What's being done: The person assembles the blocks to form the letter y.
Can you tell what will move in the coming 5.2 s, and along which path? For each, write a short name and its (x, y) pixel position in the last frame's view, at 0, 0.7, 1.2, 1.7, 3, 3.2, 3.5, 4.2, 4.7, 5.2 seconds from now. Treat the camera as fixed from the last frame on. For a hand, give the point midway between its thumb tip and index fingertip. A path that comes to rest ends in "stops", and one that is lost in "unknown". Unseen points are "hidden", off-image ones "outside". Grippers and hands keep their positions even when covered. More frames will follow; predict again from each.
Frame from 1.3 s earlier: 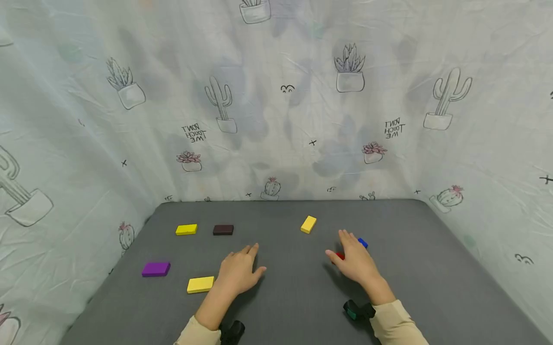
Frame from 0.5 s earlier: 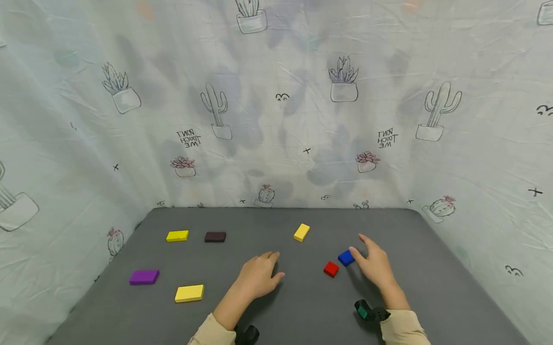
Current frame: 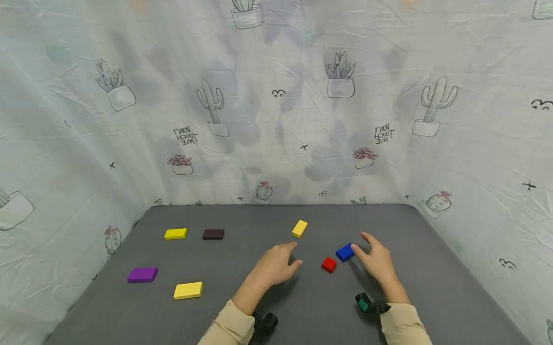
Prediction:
small red square block: (329, 265) (329, 265) (329, 265) (329, 261) (326, 256) (326, 255) (325, 255) (319, 256) (305, 256) (294, 255)
blue rectangular block: (346, 252) (346, 252) (345, 247) (346, 246) (347, 245) (347, 245) (347, 246) (341, 247) (337, 248) (319, 246)
left hand: (297, 255) (318, 258) (326, 259) (329, 263) (326, 257) (325, 257) (324, 256) (318, 258) (305, 258) (295, 255)
right hand: (356, 240) (351, 244) (347, 247) stops

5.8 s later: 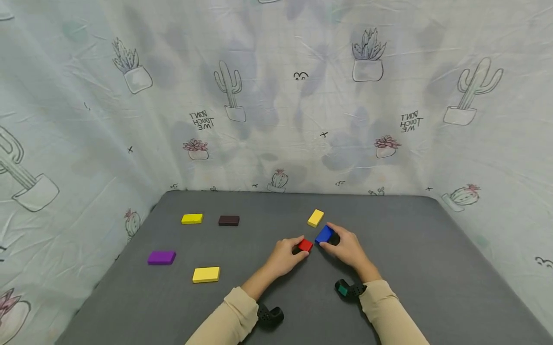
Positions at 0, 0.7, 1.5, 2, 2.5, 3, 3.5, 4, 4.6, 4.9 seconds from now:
blue rectangular block: (324, 235) (312, 230) stops
right hand: (321, 234) (310, 229) (306, 229) stops

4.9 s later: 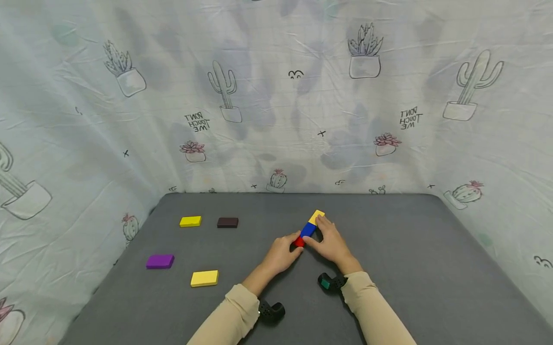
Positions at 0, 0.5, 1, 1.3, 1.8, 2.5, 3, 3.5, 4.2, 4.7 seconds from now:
left hand: (300, 241) (301, 242) (293, 249) (280, 254) (243, 258) (193, 269) (193, 278) (201, 275) (198, 275) (201, 271)

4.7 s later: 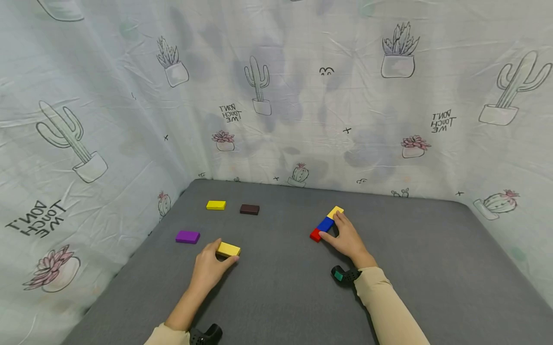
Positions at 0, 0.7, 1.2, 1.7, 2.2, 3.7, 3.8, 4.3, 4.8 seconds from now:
yellow rectangular block: (228, 249) (254, 234) (285, 224) (299, 220) (304, 223) stops
left hand: (224, 250) (251, 234) (282, 224) (296, 219) (302, 221) (302, 224) (299, 222) (257, 218) (219, 221)

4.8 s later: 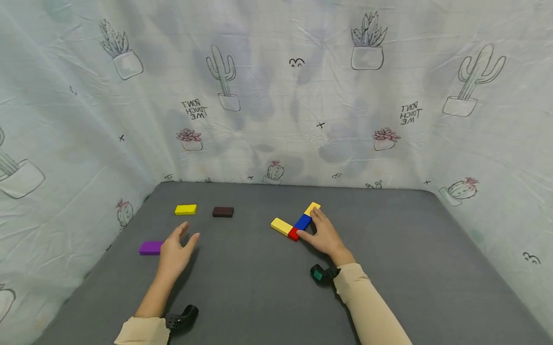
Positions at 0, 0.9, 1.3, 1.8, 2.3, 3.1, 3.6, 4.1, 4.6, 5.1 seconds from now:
purple rectangular block: (152, 248) (152, 248) (152, 248) (154, 248) (154, 247) (154, 245) (170, 238) (196, 227) (228, 216) (250, 212)
left hand: (187, 228) (135, 244) (141, 248) (144, 251) (145, 250) (145, 246) (163, 238) (189, 227) (223, 216) (246, 212)

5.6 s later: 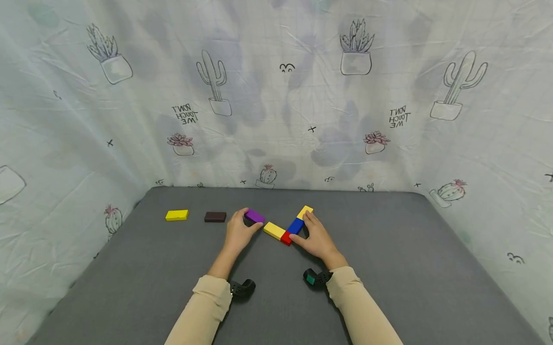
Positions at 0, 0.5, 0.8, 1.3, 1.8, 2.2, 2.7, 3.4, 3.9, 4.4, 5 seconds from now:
dark brown rectangular block: (215, 217) (215, 217) (215, 217) (215, 217) (215, 217) (215, 217) (215, 215) (216, 215) (217, 217) (223, 216) (234, 212)
left hand: (251, 216) (254, 219) (255, 220) (252, 220) (228, 214) (207, 213) (210, 217) (210, 217) (212, 217) (218, 216) (229, 214)

